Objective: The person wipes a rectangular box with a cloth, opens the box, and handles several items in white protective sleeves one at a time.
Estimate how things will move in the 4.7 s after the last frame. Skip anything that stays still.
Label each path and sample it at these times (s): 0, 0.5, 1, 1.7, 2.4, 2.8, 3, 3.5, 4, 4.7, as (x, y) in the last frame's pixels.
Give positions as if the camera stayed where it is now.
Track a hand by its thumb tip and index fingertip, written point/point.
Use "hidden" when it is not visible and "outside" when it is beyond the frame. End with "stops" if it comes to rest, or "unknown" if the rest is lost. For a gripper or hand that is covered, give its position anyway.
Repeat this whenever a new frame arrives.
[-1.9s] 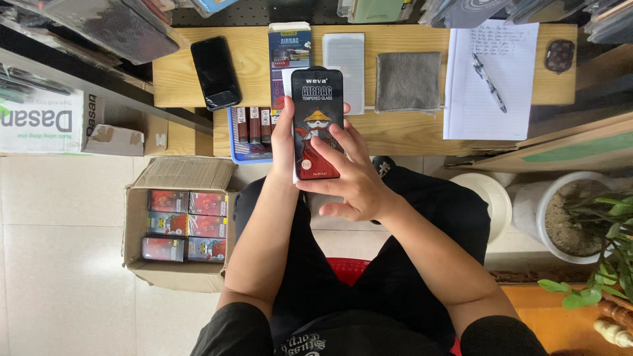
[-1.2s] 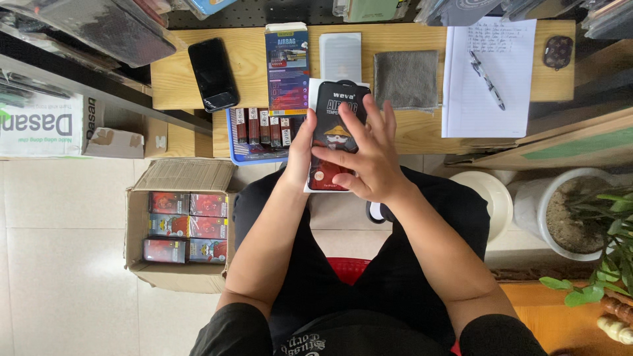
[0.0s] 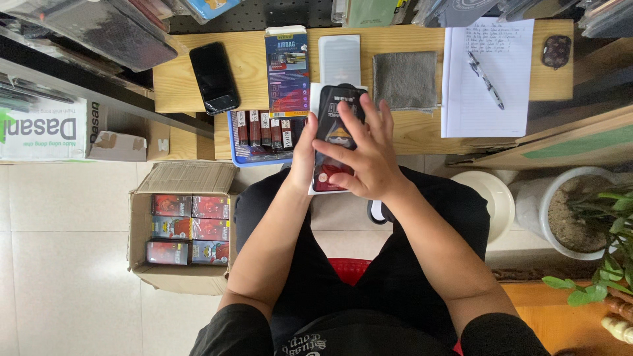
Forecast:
black printed tempered glass screen protector: (339, 136) (356, 154) (354, 149) (347, 139) (311, 120) (287, 111) (285, 106) (294, 110) (292, 109) (303, 114)
white translucent protective sleeve: (318, 136) (339, 148) (334, 146) (326, 142) (303, 127) (282, 119) (280, 115) (291, 121) (288, 120) (299, 125)
left hand: (311, 113)/(355, 109) (348, 128)/(374, 128) (341, 138)/(368, 136) (323, 125)/(364, 120) (282, 109)/(327, 99) (258, 106)/(295, 86) (251, 101)/(285, 80) (259, 102)/(297, 82) (256, 101)/(295, 83) (266, 106)/(306, 91)
right hand: (332, 189)/(311, 151) (365, 158)/(354, 113) (374, 148)/(365, 103) (386, 137)/(379, 93) (352, 165)/(338, 124) (347, 185)/(328, 148) (341, 192)/(323, 153) (336, 190)/(319, 153) (338, 188)/(326, 148) (336, 192)/(322, 162)

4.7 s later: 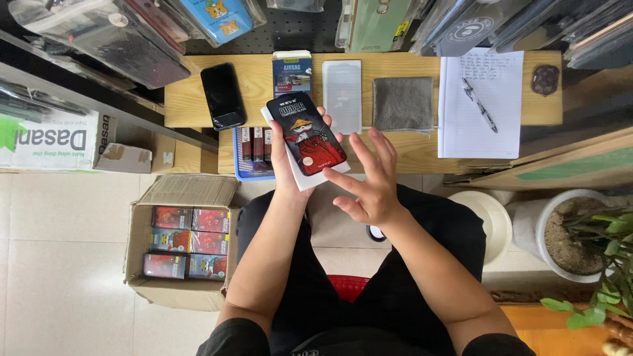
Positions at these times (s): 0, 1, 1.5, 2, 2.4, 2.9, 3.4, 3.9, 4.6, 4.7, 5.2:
black printed tempered glass screen protector: (307, 133) (328, 143) (354, 149) (369, 159) (379, 156) (390, 167) (387, 161) (363, 145) (345, 156) stops
white translucent protective sleeve: (303, 143) (316, 148) (342, 164) (359, 169) (353, 161) (340, 161) (338, 149) (352, 168) (329, 167) stops
left hand: (272, 125)/(310, 112) (321, 137)/(317, 114) (369, 185)/(353, 120) (382, 203)/(374, 136) (374, 169)/(369, 126) (355, 157)/(354, 131) (355, 149)/(345, 123) (375, 163)/(367, 129) (315, 151)/(345, 147) (315, 154)/(343, 148) (316, 150)/(352, 149)
right hand: (336, 208)/(324, 178) (342, 211)/(323, 181) (369, 195)/(345, 165) (395, 155)/(384, 121) (406, 140)/(396, 104) (430, 145)/(385, 119) (422, 132)/(384, 110) (387, 143)/(386, 109) (372, 166)/(368, 168) stops

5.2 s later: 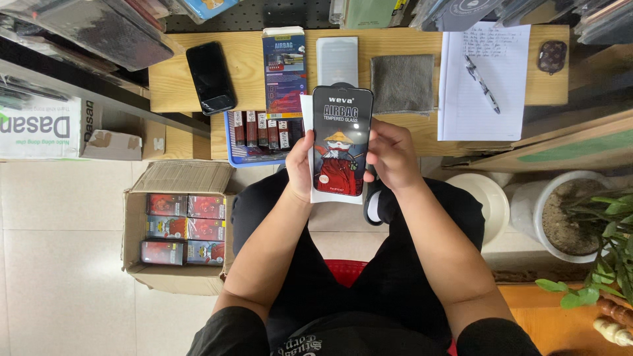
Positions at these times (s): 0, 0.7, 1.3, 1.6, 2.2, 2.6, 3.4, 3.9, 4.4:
black printed tempered glass screen protector: (341, 140) (366, 150) (377, 159) (382, 163) (419, 128) (449, 117) (438, 118) (441, 118) (421, 115)
white translucent protective sleeve: (324, 150) (342, 157) (351, 163) (351, 166) (349, 147) (359, 158) (366, 183) (362, 175) (370, 186)
left hand: (310, 133)/(348, 131) (346, 130)/(373, 141) (367, 146)/(372, 151) (367, 149)/(375, 153) (353, 143)/(350, 149) (360, 167)/(342, 170) (370, 185)/(362, 191) (367, 183)/(360, 184) (383, 187)/(383, 186)
right hand: (369, 146)/(366, 152) (408, 131)/(383, 93) (409, 153)/(372, 100) (416, 157)/(360, 111) (469, 90)/(418, 76) (512, 92)/(462, 59) (493, 90)/(446, 62) (498, 89)/(449, 61) (472, 89)/(434, 61)

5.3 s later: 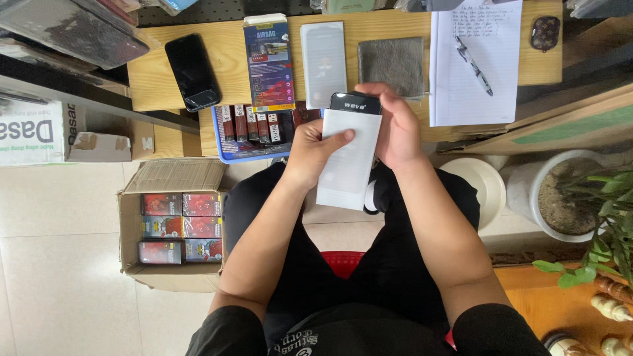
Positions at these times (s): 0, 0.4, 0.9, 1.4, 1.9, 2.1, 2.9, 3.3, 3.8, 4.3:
white translucent protective sleeve: (348, 159) (341, 153) (303, 134) (329, 118) (351, 134) (345, 153) (325, 149) (286, 125) (319, 83) (269, 66)
left hand: (357, 135)/(353, 136) (351, 129)/(347, 130) (260, 90)/(276, 108) (312, 110)/(312, 121) (345, 127)/(335, 137) (345, 127)/(335, 142) (310, 109)/(316, 124) (238, 88)/(255, 101) (313, 106)/(308, 98) (266, 88)/(252, 67)
right hand: (387, 101)/(366, 89) (358, 117)/(347, 110) (300, 182)/(303, 186) (314, 142)/(317, 155) (388, 97)/(375, 115) (354, 115)/(354, 129) (343, 118)/(346, 126) (308, 165)/(310, 182) (326, 125)/(326, 142) (320, 142)/(320, 150)

